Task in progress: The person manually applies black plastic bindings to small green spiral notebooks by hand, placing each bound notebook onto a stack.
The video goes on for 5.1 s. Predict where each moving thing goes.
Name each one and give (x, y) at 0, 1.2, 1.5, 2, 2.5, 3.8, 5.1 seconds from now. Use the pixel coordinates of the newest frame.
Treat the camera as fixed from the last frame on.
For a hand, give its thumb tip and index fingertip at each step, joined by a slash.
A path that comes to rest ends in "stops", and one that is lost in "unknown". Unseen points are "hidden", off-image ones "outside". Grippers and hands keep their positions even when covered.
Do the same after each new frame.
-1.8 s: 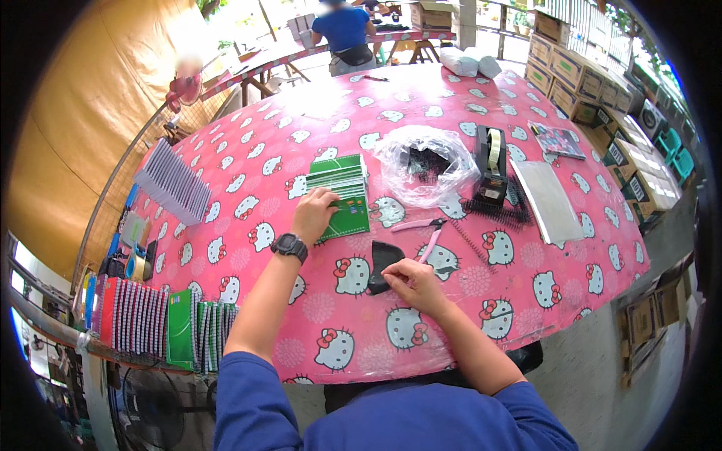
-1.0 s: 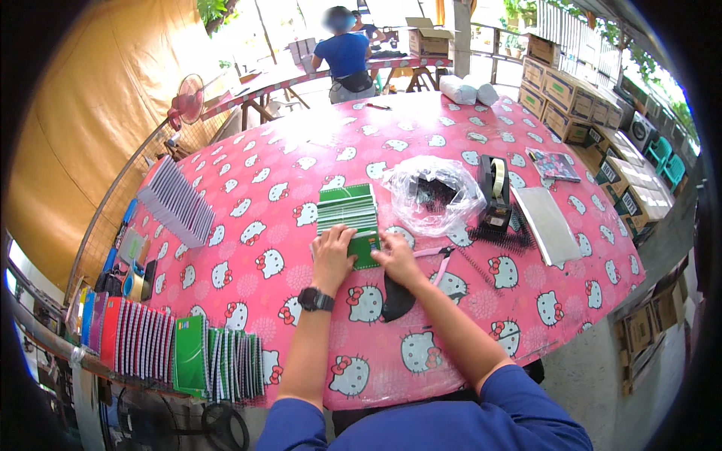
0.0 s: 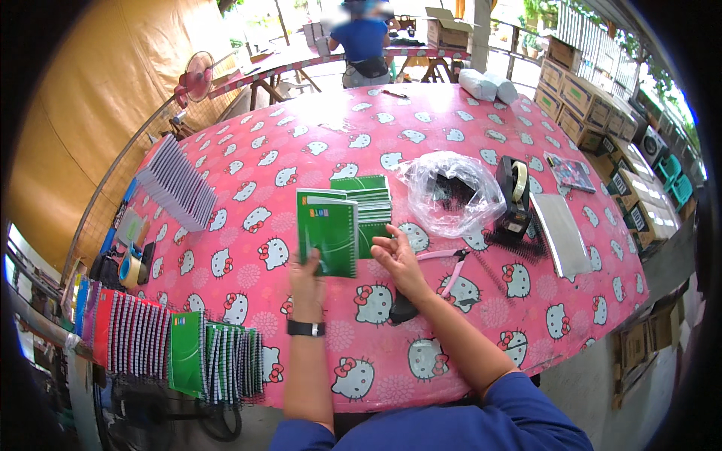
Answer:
green notebook: (328, 235) (386, 342) (387, 345) (397, 341) (394, 347) hidden (380, 353)
black rubber pad: (403, 308) (403, 308) (403, 308) (403, 308) (403, 308) (403, 308) (444, 356)
black spiral coil: (491, 274) (491, 274) (491, 274) (485, 273) (455, 337) (456, 341) (457, 375)
left hand: (322, 252)/(314, 244) (377, 347)/(362, 332) (380, 352)/(367, 337) (406, 342)/(413, 334) (409, 348)/(416, 339) unknown
right hand: (374, 248)/(384, 230) (407, 335)/(406, 329) (403, 330)/(405, 320) (477, 274)/(476, 261) (443, 342)/(436, 332) (442, 345)/(437, 337) (437, 357)/(422, 340)

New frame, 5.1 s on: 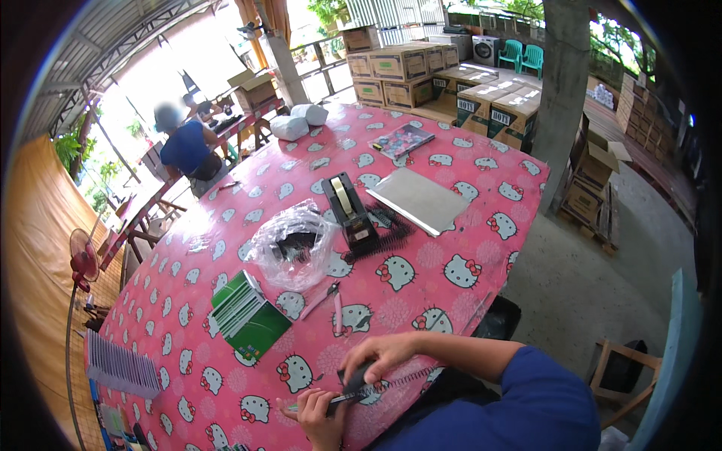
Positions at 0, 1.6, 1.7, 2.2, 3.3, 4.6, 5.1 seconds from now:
green notebook: (325, 405) (355, 395) (357, 396) (334, 402) (314, 418) outside outside
black spiral coil: (395, 382) (375, 392) (372, 394) (323, 399) (299, 430) hidden hidden
left hand: (346, 400)/(336, 395) (357, 386)/(330, 384) (359, 387)/(332, 384) (331, 386)/(316, 380) (314, 415)/(304, 411) outside outside
right hand: (362, 382)/(347, 375) (359, 382)/(350, 369) (360, 379)/(349, 369) (337, 377)/(328, 371) (311, 423)/(303, 409) (371, 367)/(364, 362) (371, 370)/(368, 366)

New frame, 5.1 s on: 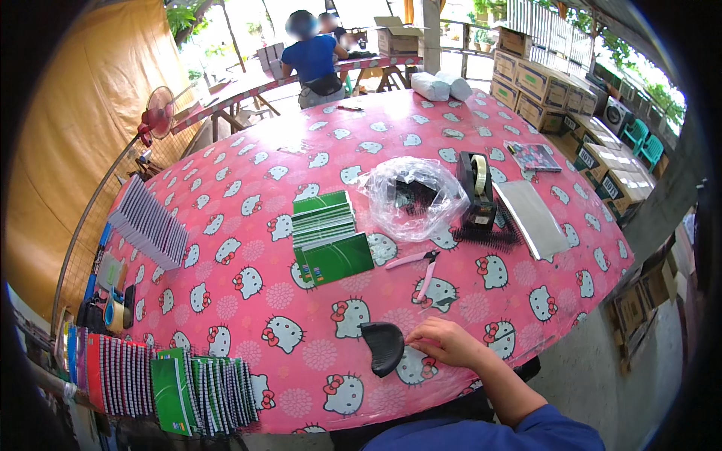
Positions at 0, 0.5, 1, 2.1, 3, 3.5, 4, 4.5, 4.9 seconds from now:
green notebook: (338, 259) (338, 259) (338, 259) (341, 251) (331, 357) (364, 353) (368, 363) stops
black spiral coil: hidden hidden hidden hidden hidden hidden hidden (462, 311) (429, 343)
bunch of black spiral coils: (485, 237) (485, 237) (485, 237) (485, 237) (485, 237) (485, 237) (465, 248) (472, 257) (472, 257)
left hand: (326, 433)/(329, 439) (326, 435)/(328, 439) (329, 448)/(328, 450) (374, 393)/(369, 362) (320, 366)/(304, 360) (366, 360)/(372, 341) (381, 363)/(386, 352) stops
right hand: (413, 347)/(411, 342) (412, 349)/(410, 343) (406, 322)/(401, 318) (352, 237)/(348, 215) (375, 334)/(366, 307) (386, 319)/(388, 309) (468, 250)/(474, 244) (449, 296)/(441, 275) (423, 350)/(418, 342)

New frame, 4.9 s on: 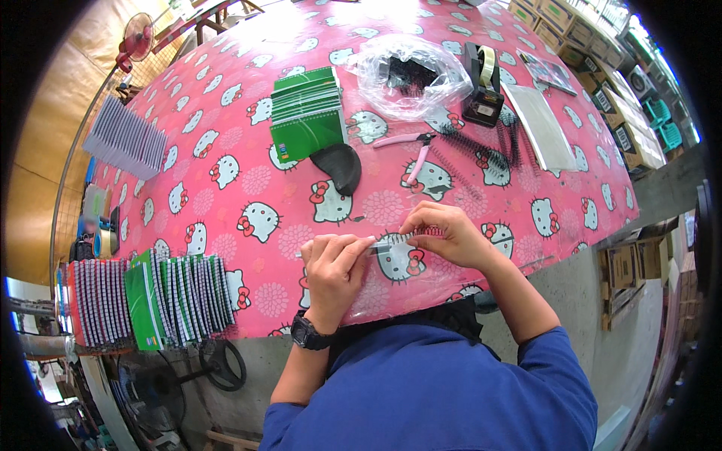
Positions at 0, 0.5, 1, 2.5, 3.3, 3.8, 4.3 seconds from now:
green notebook: (347, 247) (348, 248) (349, 256) (355, 263) (349, 260) (350, 261) (360, 251)
black rubber pad: (338, 167) (338, 167) (338, 167) (404, 270) (373, 227) (358, 242) (365, 213)
black spiral coil: (419, 233) (414, 236) (425, 248) (429, 280) (407, 268) (393, 272) (373, 244)
left hand: (368, 249)/(368, 239) (370, 251)/(370, 240) (397, 263)/(392, 245) (366, 267)/(360, 253) (362, 264)/(334, 248) (363, 264)/(336, 246) (366, 255)/(351, 240)
right hand: (411, 241)/(406, 230) (411, 245)/(400, 235) (368, 187)/(346, 161) (423, 270)/(402, 252) (392, 255)/(374, 234) (370, 250)/(357, 224) (359, 260)/(354, 235)

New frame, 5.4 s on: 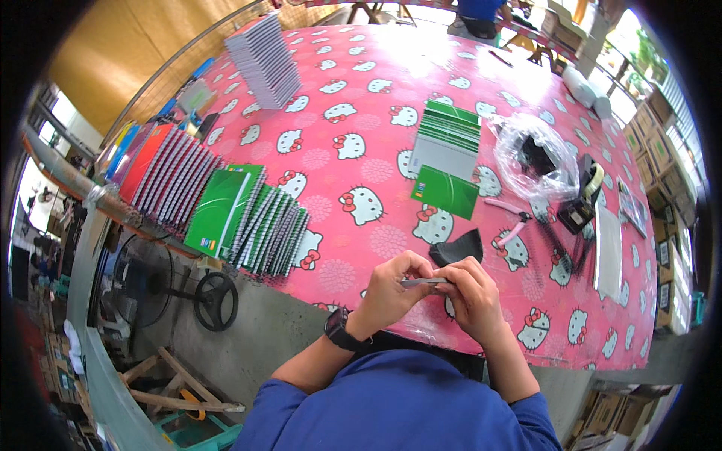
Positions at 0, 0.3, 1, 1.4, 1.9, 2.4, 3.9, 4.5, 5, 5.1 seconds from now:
green notebook: (425, 282) (285, 243) (221, 204) stops
green notebook: (444, 192) (444, 192) (444, 192) (444, 192) (446, 193) (432, 171) (422, 275) (425, 271) stops
left hand: (430, 288)/(427, 274) (227, 232)/(230, 210) (261, 168)/(261, 139) (399, 283)/(404, 274) (435, 201)/(430, 178) (421, 177)/(404, 161) (397, 275)/(395, 256) (435, 285)/(446, 274) stops
right hand: (436, 291)/(439, 275) (456, 270)/(471, 234) (492, 401)/(488, 407) (466, 416)/(460, 424) (470, 398)/(466, 404) (474, 388)/(473, 394) (453, 296)/(458, 281) (466, 293)/(467, 283) (455, 297)/(454, 289) (457, 296)/(456, 281)

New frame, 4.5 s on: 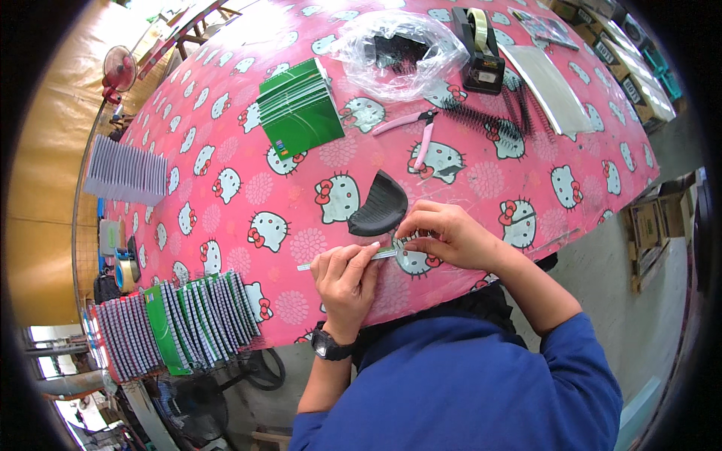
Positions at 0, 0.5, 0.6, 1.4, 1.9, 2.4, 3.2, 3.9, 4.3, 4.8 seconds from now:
green notebook: (350, 259) (351, 259) (355, 256) (348, 258) (348, 254) (349, 268) (362, 271) (353, 270) (355, 266) (357, 264)
black rubber pad: (379, 206) (379, 206) (379, 206) (374, 210) (392, 201) (408, 256) (419, 204) (427, 201) (424, 201) (418, 208)
black spiral coil: (415, 239) (403, 251) (409, 246) (424, 247) (434, 257) (431, 267) (442, 272) (416, 250) (427, 259) (441, 264)
left hand: (375, 259)/(374, 244) (369, 260)/(370, 246) (371, 259)/(370, 244) (393, 259)/(383, 249) (391, 265)/(385, 250) (377, 271)/(366, 264) (392, 276)/(399, 266) (385, 259)/(385, 249) (396, 265)/(390, 253) (399, 280)/(388, 261)
right hand: (409, 248)/(402, 238) (401, 258)/(395, 250) (401, 257)/(391, 243) (377, 237)/(369, 197) (389, 231)/(386, 191) (411, 282)/(386, 259) (416, 235)/(415, 192) (416, 259)/(410, 245) (423, 244)/(417, 222) (421, 239)/(417, 193)

